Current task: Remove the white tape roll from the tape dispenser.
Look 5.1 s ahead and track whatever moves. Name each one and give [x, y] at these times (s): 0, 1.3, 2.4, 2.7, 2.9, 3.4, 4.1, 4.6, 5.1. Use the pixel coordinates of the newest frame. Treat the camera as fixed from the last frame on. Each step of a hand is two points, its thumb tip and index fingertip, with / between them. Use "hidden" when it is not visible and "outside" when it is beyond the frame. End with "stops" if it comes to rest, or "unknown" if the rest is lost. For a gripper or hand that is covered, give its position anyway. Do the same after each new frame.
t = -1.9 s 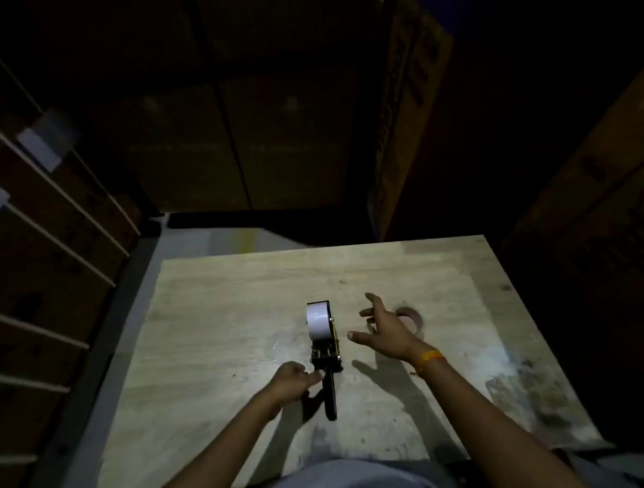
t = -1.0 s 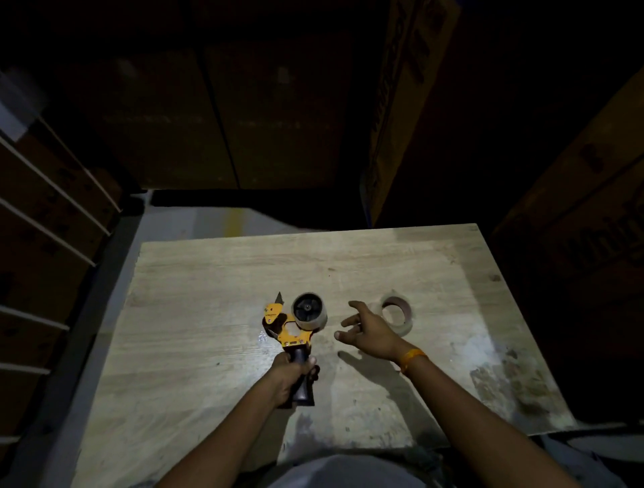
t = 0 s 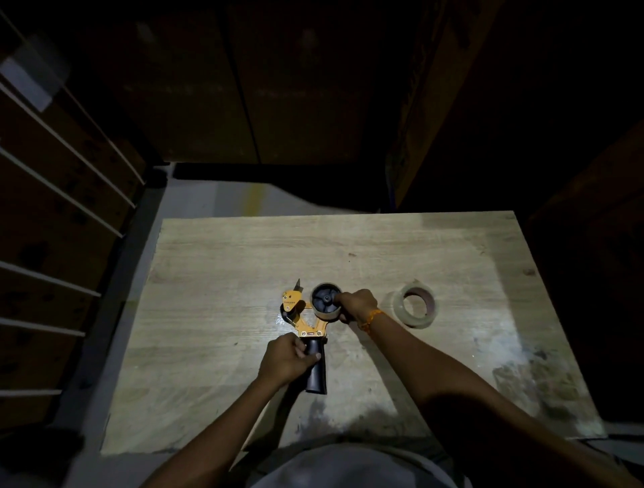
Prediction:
yellow and black tape dispenser: [311, 330] [314, 327] [299, 334] [294, 341] [296, 345] [315, 354] [315, 351] [312, 345] [313, 338]
white tape roll: [326, 302] [328, 302] [306, 300] [299, 304] [300, 301] [304, 309] [313, 307] [311, 302] [313, 289]
left hand: [319, 354]/[301, 355] [318, 297]/[314, 292] [296, 291]/[310, 286] [286, 298]/[307, 287] [312, 320]/[310, 292] [314, 330]/[318, 298] [325, 331]/[322, 301] [318, 331]/[318, 302] [336, 305]/[304, 275]
right hand: [334, 306]/[342, 313] [330, 297]/[342, 306] [312, 323]/[321, 285] [303, 331]/[310, 292] [307, 330]/[311, 293] [319, 335]/[318, 300] [325, 332]/[336, 298] [323, 329]/[330, 293] [337, 330]/[350, 304]

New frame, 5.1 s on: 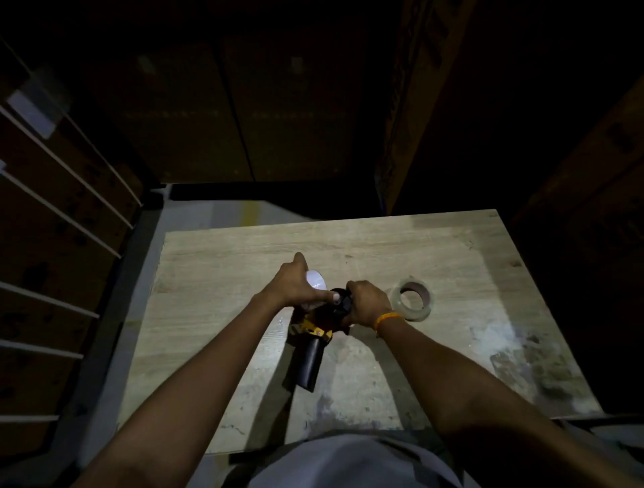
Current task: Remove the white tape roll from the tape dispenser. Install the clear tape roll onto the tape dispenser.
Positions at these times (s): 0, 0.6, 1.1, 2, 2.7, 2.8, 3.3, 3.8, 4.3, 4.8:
yellow and black tape dispenser: [317, 331] [303, 339] [307, 335] [304, 333] [308, 338] [307, 338] [307, 340] [305, 338] [297, 334] [297, 332]
white tape roll: [315, 284] [344, 283] [372, 272] stops
clear tape roll: [412, 299] [412, 299] [412, 299] [411, 298] [331, 309] stops
left hand: [337, 297]/[305, 272] [369, 287]/[336, 271] [328, 297]/[308, 302] [299, 373]/[284, 369] [311, 380]/[292, 383] [311, 381]/[293, 383] [311, 383]/[295, 382] [312, 383]/[297, 381] [312, 384]/[294, 388] [306, 399]/[294, 397]
right hand: [339, 325]/[350, 299] [338, 309]/[342, 270] [364, 288]/[387, 271] [396, 312]/[424, 295] [319, 332]/[339, 300] [318, 330]/[340, 300] [315, 337]/[333, 305] [335, 318]/[313, 300] [294, 353]/[294, 322] [298, 351]/[296, 351]

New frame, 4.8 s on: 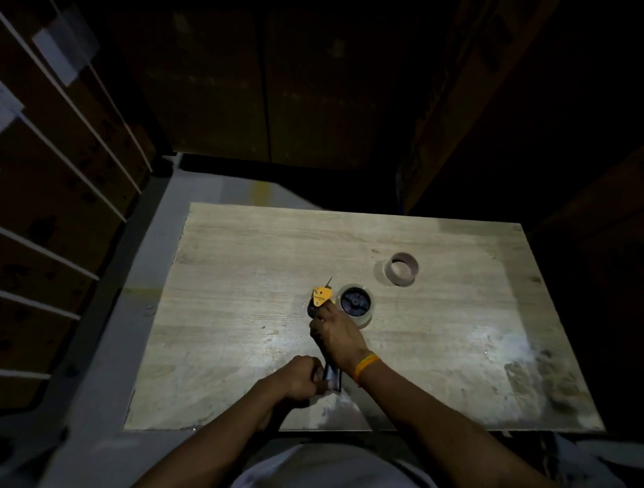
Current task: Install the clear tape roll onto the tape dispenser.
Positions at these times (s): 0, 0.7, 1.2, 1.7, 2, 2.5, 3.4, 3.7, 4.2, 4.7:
yellow and black tape dispenser: [326, 320] [347, 334] [350, 334] [344, 333] [351, 329] [357, 316] [362, 304] [363, 297] [367, 294] [368, 300]
clear tape roll: [354, 304] [355, 303] [355, 303] [355, 304] [357, 300] [361, 292] [360, 294] [362, 291] [365, 291] [367, 295]
left hand: [331, 386]/[317, 383] [336, 317]/[329, 319] [326, 310]/[330, 308] [335, 318]/[326, 312] [331, 319]/[328, 319] [329, 321]/[328, 312] [347, 249]/[338, 251] [348, 239]/[345, 240] [353, 244]/[351, 237] [344, 245]/[346, 242]
right hand: [324, 339]/[323, 338] [350, 322]/[353, 315] [356, 320]/[355, 311] [336, 362]/[345, 352] [348, 357]/[359, 348] [353, 344]/[362, 337] [367, 340]/[370, 342] [369, 338]/[373, 336] [366, 336]/[370, 333] [366, 328]/[369, 333]

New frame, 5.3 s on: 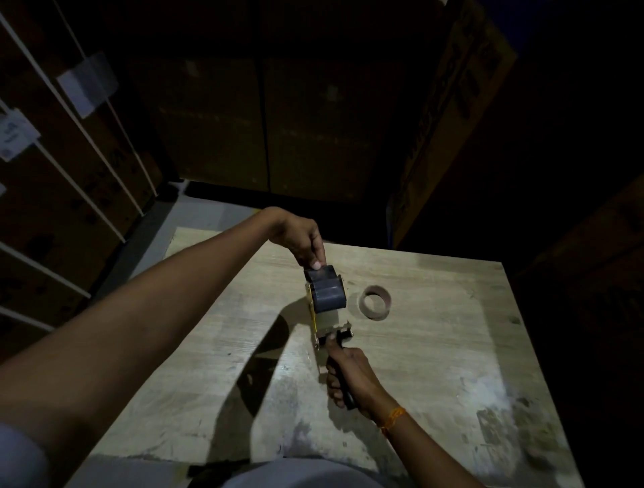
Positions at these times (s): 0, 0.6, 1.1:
clear tape roll: [329, 318] [342, 306] [351, 299]
left hand: [316, 265]/[322, 266] [314, 257]/[320, 257] [274, 300]/[277, 304]
right hand: [327, 333]/[335, 371] [321, 348]/[332, 357] [324, 344]/[327, 349]

